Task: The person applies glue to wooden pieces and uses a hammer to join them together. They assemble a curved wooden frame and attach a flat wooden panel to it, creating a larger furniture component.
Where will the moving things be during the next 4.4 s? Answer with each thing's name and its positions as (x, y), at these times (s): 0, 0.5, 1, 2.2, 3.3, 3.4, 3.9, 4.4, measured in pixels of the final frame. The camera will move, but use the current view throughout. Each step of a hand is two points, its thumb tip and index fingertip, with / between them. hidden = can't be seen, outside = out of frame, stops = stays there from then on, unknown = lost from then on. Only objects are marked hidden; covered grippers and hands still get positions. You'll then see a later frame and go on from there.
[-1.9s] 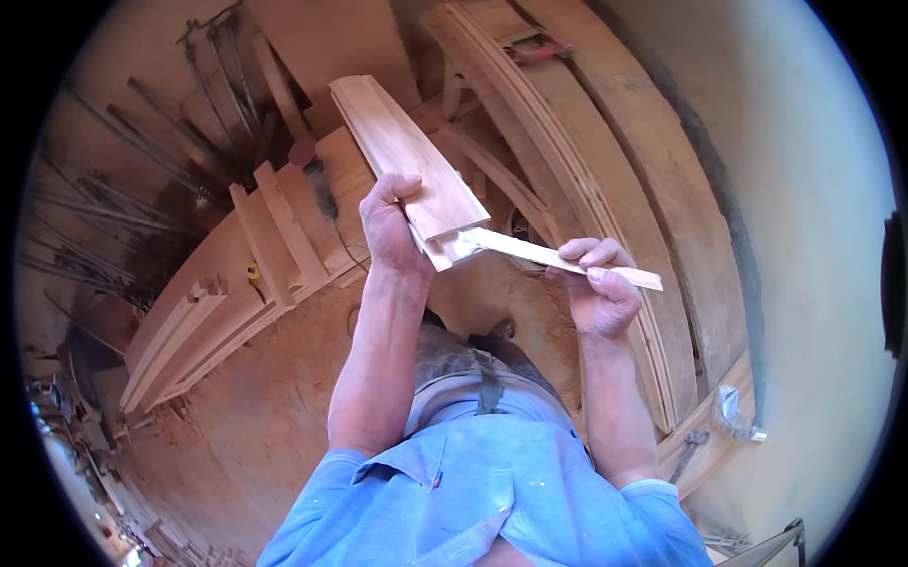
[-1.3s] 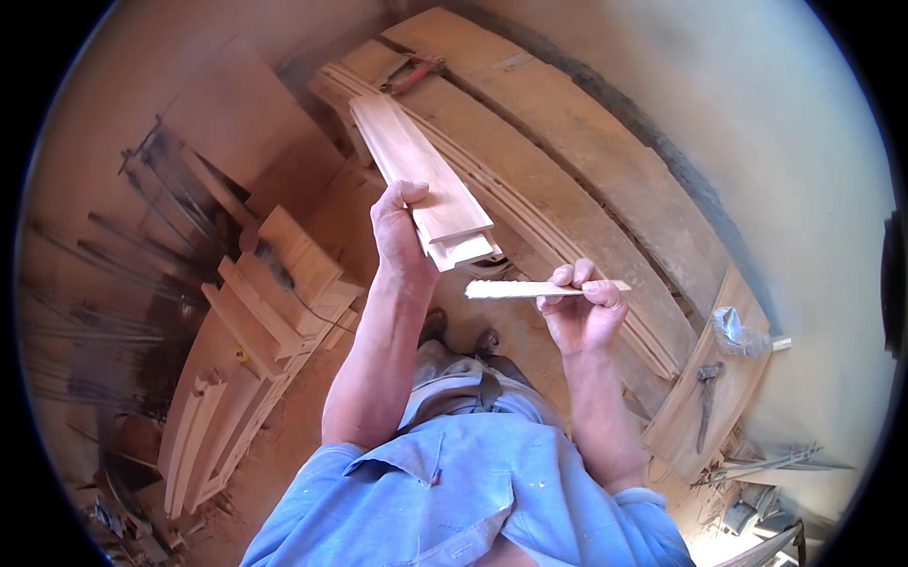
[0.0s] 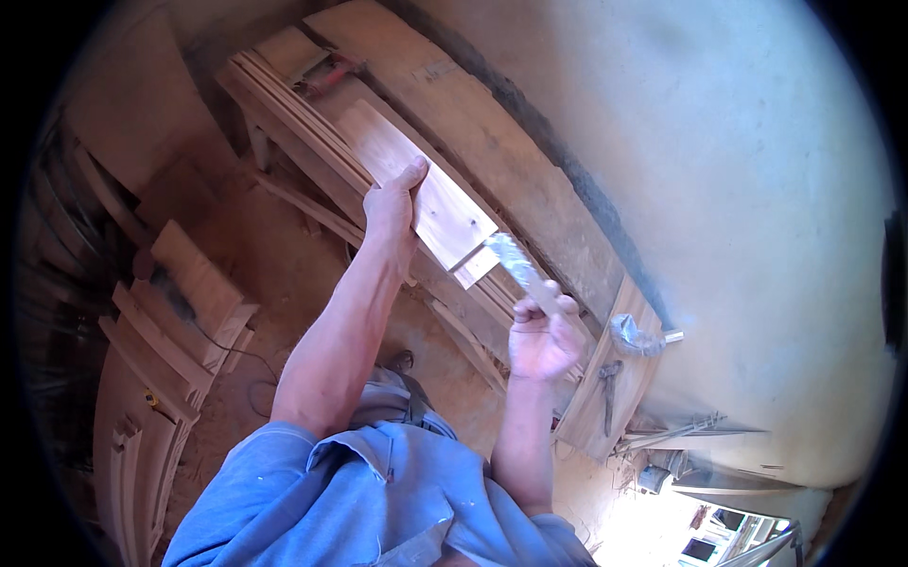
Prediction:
short wooden board with tenons: (426, 191) (436, 182) (431, 175) (450, 227) (464, 243) (462, 244) (436, 232) (450, 195)
thin wooden glue stick: (536, 288) (565, 317) (543, 325) (587, 243) (584, 243) (598, 236) (593, 275) (560, 257)
left hand: (417, 162)/(422, 169) (448, 165)/(425, 162) (452, 166)/(423, 162) (480, 251)/(452, 223) (476, 268)/(457, 237) (477, 266)/(457, 237) (446, 248)/(435, 224) (449, 221)/(500, 190)
right hand: (557, 327)/(564, 302) (580, 335)/(579, 320) (564, 342)/(562, 328) (603, 266)/(608, 254) (602, 253)/(598, 250) (613, 250)/(606, 246) (609, 297)/(606, 285) (562, 297)/(576, 292)

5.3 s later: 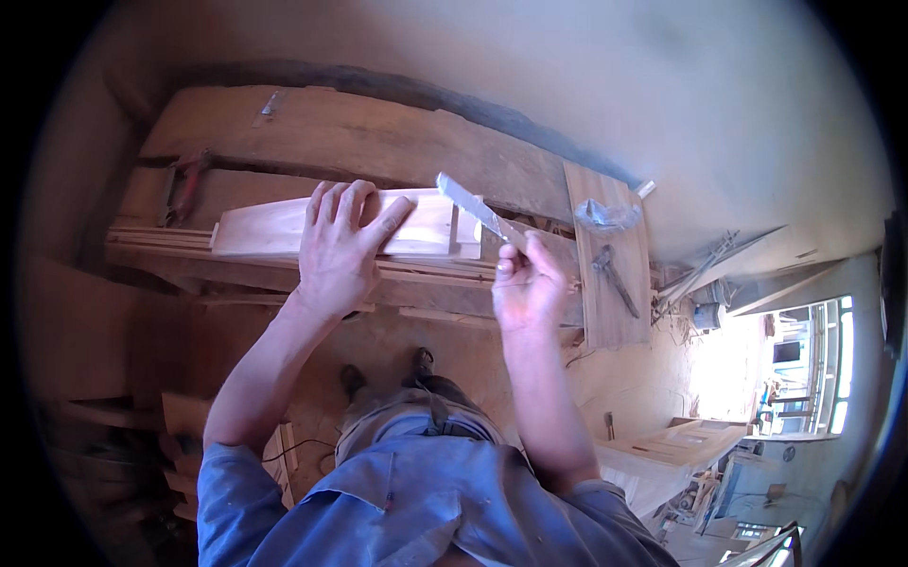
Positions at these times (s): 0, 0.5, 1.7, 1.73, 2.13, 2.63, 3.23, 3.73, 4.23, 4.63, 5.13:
short wooden board with tenons: (352, 227) (336, 235) (476, 187) (477, 185) (486, 166) (477, 164) (483, 165) (511, 167) (534, 163) (485, 119) (484, 105)
thin wooden glue stick: (508, 232) (569, 294) (592, 239) (593, 238) (604, 206) (602, 203) (629, 205) (595, 208) (611, 247) hidden hidden
left hand: (367, 243)/(409, 202) (361, 243)/(391, 204) (468, 195)/(485, 168) (469, 193)/(486, 167) (492, 180)/(514, 160) (490, 180)/(514, 164) (489, 177)/(508, 161) (513, 182)/(536, 168) (526, 170)/(547, 152) (503, 157)/(492, 139) (502, 92)/(476, 71)
right hand: (537, 241)/(534, 235) (587, 310)/(590, 293) (598, 238)/(594, 235) (600, 238)/(596, 234) (621, 211)/(613, 202) (594, 204)/(596, 195) (625, 203)/(622, 198) (609, 211)/(599, 205) (611, 242)/(607, 241) (591, 277)/(595, 273) (598, 310)/(599, 310)

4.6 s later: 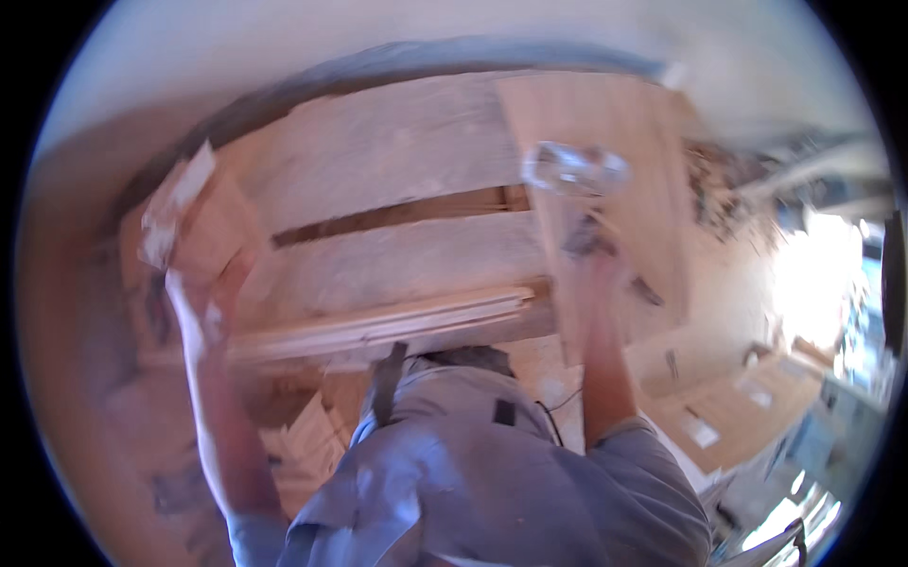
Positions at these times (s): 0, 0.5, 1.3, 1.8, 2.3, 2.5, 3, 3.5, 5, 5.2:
short wooden board with tenons: (210, 234) (157, 288) (129, 383) (128, 385) (140, 351) (137, 349) (136, 355) (142, 379) (153, 369) (149, 393)
hammer: (607, 258) (594, 261) (420, 473) (374, 482) (386, 485) (369, 492) (342, 479) (318, 476) (239, 492) (137, 521)
left hand: (265, 253)/(255, 221) (151, 269)/(144, 229) (115, 372)/(114, 337) (117, 378)/(110, 343) (135, 345)/(135, 306) (133, 343)/(138, 306) (142, 355)/(145, 322) (151, 380)/(149, 342) (168, 369)/(163, 349) (158, 385)/(151, 363)
right hand: (596, 248)/(606, 236) (620, 283)/(623, 279) (459, 463)/(463, 468) (409, 475)/(408, 477) (398, 491)/(397, 491) (384, 496)/(383, 497) (367, 489)/(367, 492) (355, 484)/(356, 486) (328, 475)/(332, 476) (260, 483)/(270, 485)

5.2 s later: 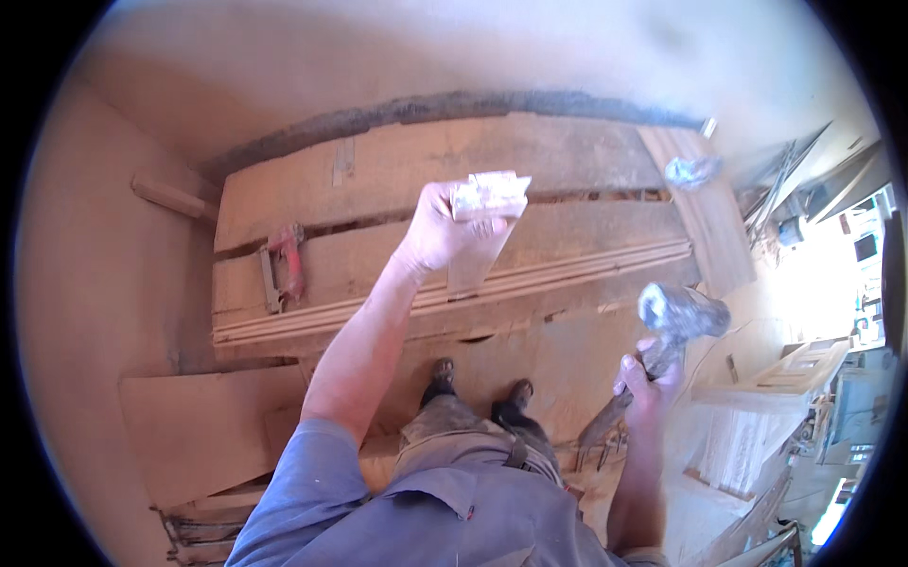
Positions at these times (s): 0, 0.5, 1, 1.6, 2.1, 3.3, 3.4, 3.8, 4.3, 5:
short wooden board with tenons: (482, 234) (472, 245) (483, 232) (479, 240) (491, 238) (499, 245) (514, 228) stops
hammer: (657, 357) (601, 119) (757, 196) (707, 123) (692, 330) (758, 306) (768, 277) (743, 245) (738, 277) (738, 277)
left hand: (504, 226)/(508, 194) (503, 231)/(502, 201) (503, 243)/(499, 205) (498, 243)/(498, 216) (469, 253)/(438, 193) (452, 274)/(408, 254) (459, 270)/(415, 250) (471, 278)/(401, 289) (427, 315)/(406, 322) (393, 304)/(391, 308)
right hand: (626, 360)/(642, 351) (619, 179)/(632, 139) (658, 156)/(636, 120) (594, 195)/(604, 167) (587, 387)/(600, 376) (688, 364)/(691, 368) (696, 338)/(698, 340) (705, 258)/(706, 262) (645, 301)/(642, 300) (563, 290)/(558, 292)

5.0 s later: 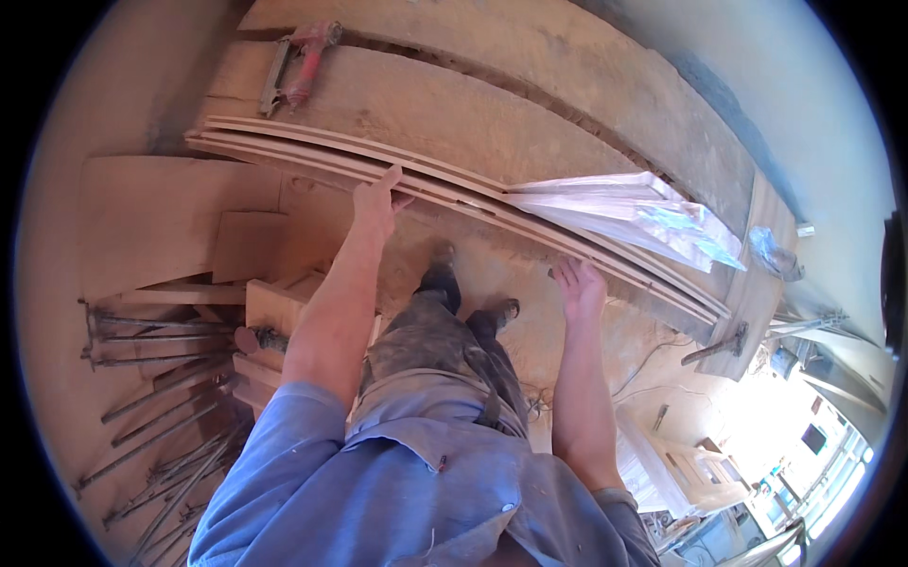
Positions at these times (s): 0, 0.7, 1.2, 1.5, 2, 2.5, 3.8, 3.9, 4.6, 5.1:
short wooden board with tenons: (624, 213) (624, 213) (624, 213) (624, 213) (624, 213) (612, 184) (604, 157) (602, 158) (610, 160) (609, 146)
long grooved wooden plank: (475, 207) (459, 224) (507, 270) (527, 269) (672, 5) outside outside outside outside outside
left hand: (397, 171)/(393, 172) (353, 240)/(353, 231) (420, 446)/(403, 424) (445, 400)/(421, 357) unknown
right hand: (586, 262)/(579, 257) (595, 311)/(587, 296) (660, 386)/(657, 349) (706, 409)/(712, 371) (805, 285)/(797, 214) (663, 190)/(632, 137) (640, 152)/(619, 123) (641, 152)/(619, 122) (647, 145)/(628, 116) (636, 138)/(624, 108)

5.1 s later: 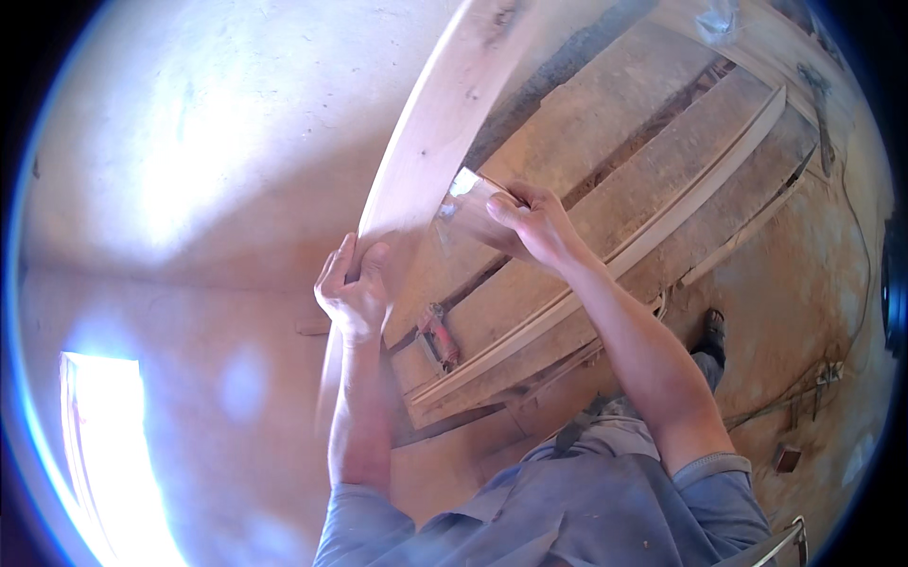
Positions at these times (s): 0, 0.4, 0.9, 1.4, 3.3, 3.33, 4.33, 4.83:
short wooden board with tenons: (497, 220) (495, 224) (514, 248) stops
hammer: (820, 113) (820, 113) (820, 113) (823, 118) (386, 68) (406, 101) (394, 134) (391, 135)
long grooved wooden plank: (411, 177) (421, 173) (433, 163) (462, 171) (396, 220) (394, 224) (413, 213) (420, 227)
left hand: (380, 246)/(350, 236) (373, 236)/(348, 222) (347, 267)/(331, 245) (366, 242)/(336, 217) (391, 250)/(368, 228) (386, 249)/(364, 228) (410, 254)/(391, 244) (413, 268)/(392, 250)
right hand: (490, 203)/(490, 194) (487, 204)/(489, 197) (760, 171)/(758, 168) (824, 145)/(825, 152) (446, 87)/(446, 63) (453, 91)/(453, 69) (460, 117)/(450, 97) (453, 112)/(443, 96)

